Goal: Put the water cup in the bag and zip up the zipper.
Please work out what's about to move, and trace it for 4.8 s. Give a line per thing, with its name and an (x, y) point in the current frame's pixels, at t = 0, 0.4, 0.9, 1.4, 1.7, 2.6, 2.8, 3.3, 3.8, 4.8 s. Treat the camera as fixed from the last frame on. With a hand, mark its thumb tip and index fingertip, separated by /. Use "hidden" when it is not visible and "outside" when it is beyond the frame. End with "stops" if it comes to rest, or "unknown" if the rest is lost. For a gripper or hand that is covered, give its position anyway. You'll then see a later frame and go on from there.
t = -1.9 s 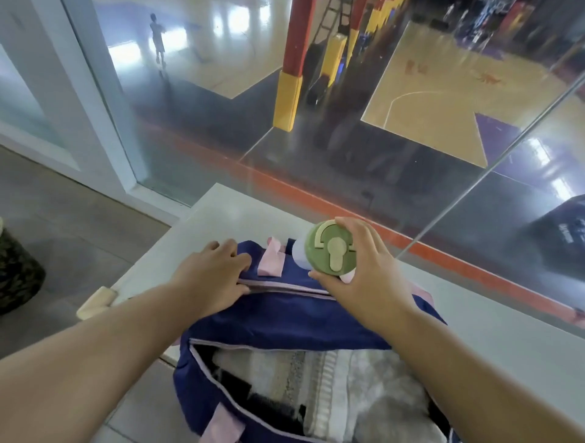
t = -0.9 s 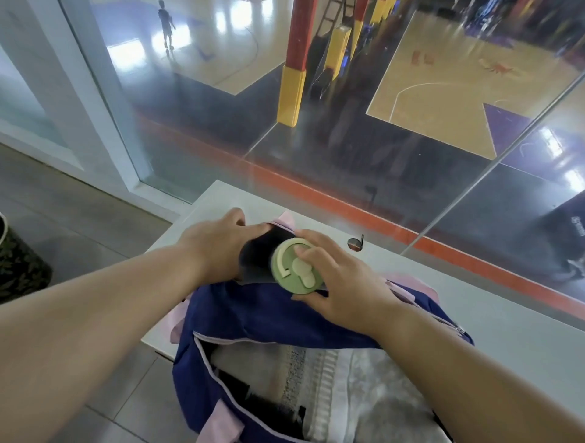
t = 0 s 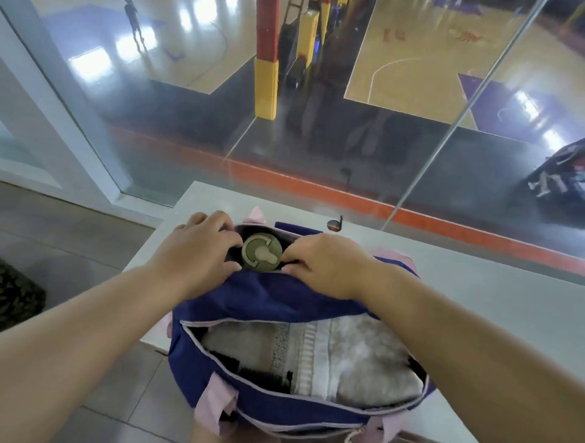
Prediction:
navy duffel bag with pink trim: (294, 324) (310, 325) (310, 324) (322, 333) (323, 333) (317, 328) (315, 331) (312, 334) (316, 336) (326, 337)
left hand: (242, 263)/(243, 243) (322, 333)/(323, 302) (371, 341)/(391, 325) (397, 332)/(404, 324) (369, 336)/(392, 321) (372, 298)/(367, 295) (360, 275)/(355, 283) (381, 297)/(380, 284) (386, 310)/(380, 310) (437, 332)/(422, 330)
right hand: (284, 261)/(284, 264) (404, 330)/(398, 319) (435, 373)/(437, 379) (465, 383)/(457, 398) (438, 379)/(446, 362) (419, 321)/(423, 330) (421, 312)/(425, 327) (422, 311)/(426, 326) (423, 329)/(426, 321) (432, 344)/(422, 333)

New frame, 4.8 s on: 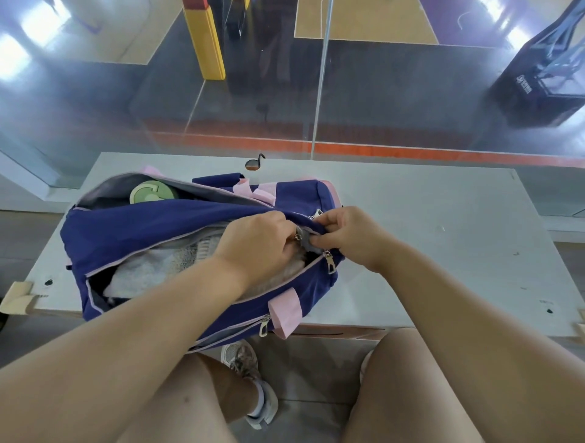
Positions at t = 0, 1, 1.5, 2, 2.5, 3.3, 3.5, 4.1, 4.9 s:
navy duffel bag with pink trim: (201, 256) (204, 261) (201, 262) (190, 265) (198, 264) (200, 266) (198, 268) (198, 267) (205, 271)
left hand: (301, 227)/(296, 230) (168, 227)/(171, 236) (74, 273)/(73, 287) (191, 257)/(179, 265) (281, 262)/(290, 256) (323, 290)/(324, 272) (338, 304)/(335, 286) (338, 288)/(331, 290) (209, 300)/(197, 314)
right hand: (309, 241)/(303, 234) (260, 227)/(251, 224) (277, 228)/(269, 227) (296, 251)/(310, 221) (331, 274)/(338, 265) (345, 283)/(343, 293) (352, 289)/(348, 298) (333, 290)/(328, 278) (236, 303)/(236, 277)

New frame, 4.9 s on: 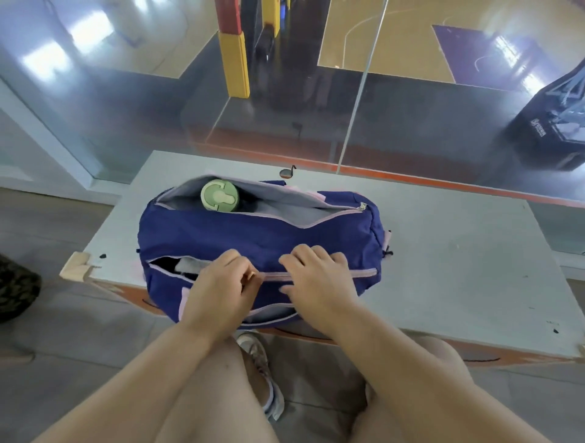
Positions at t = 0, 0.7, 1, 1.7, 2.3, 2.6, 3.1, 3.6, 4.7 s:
left hand: (259, 274)/(252, 283) (134, 269)/(132, 268) (201, 247)/(198, 242) (369, 206)/(353, 216) (331, 202)/(328, 210) (259, 196)/(257, 213) (217, 192)/(215, 212) (135, 208)/(139, 219) (303, 297)/(291, 273)
right hand: (281, 279)/(282, 260) (283, 276)/(283, 274) (316, 265)/(318, 269) (369, 228)/(373, 216) (372, 221)/(361, 217) (367, 224)/(365, 217) (319, 209)/(315, 206) (329, 213)/(327, 214) (323, 278)/(329, 261)

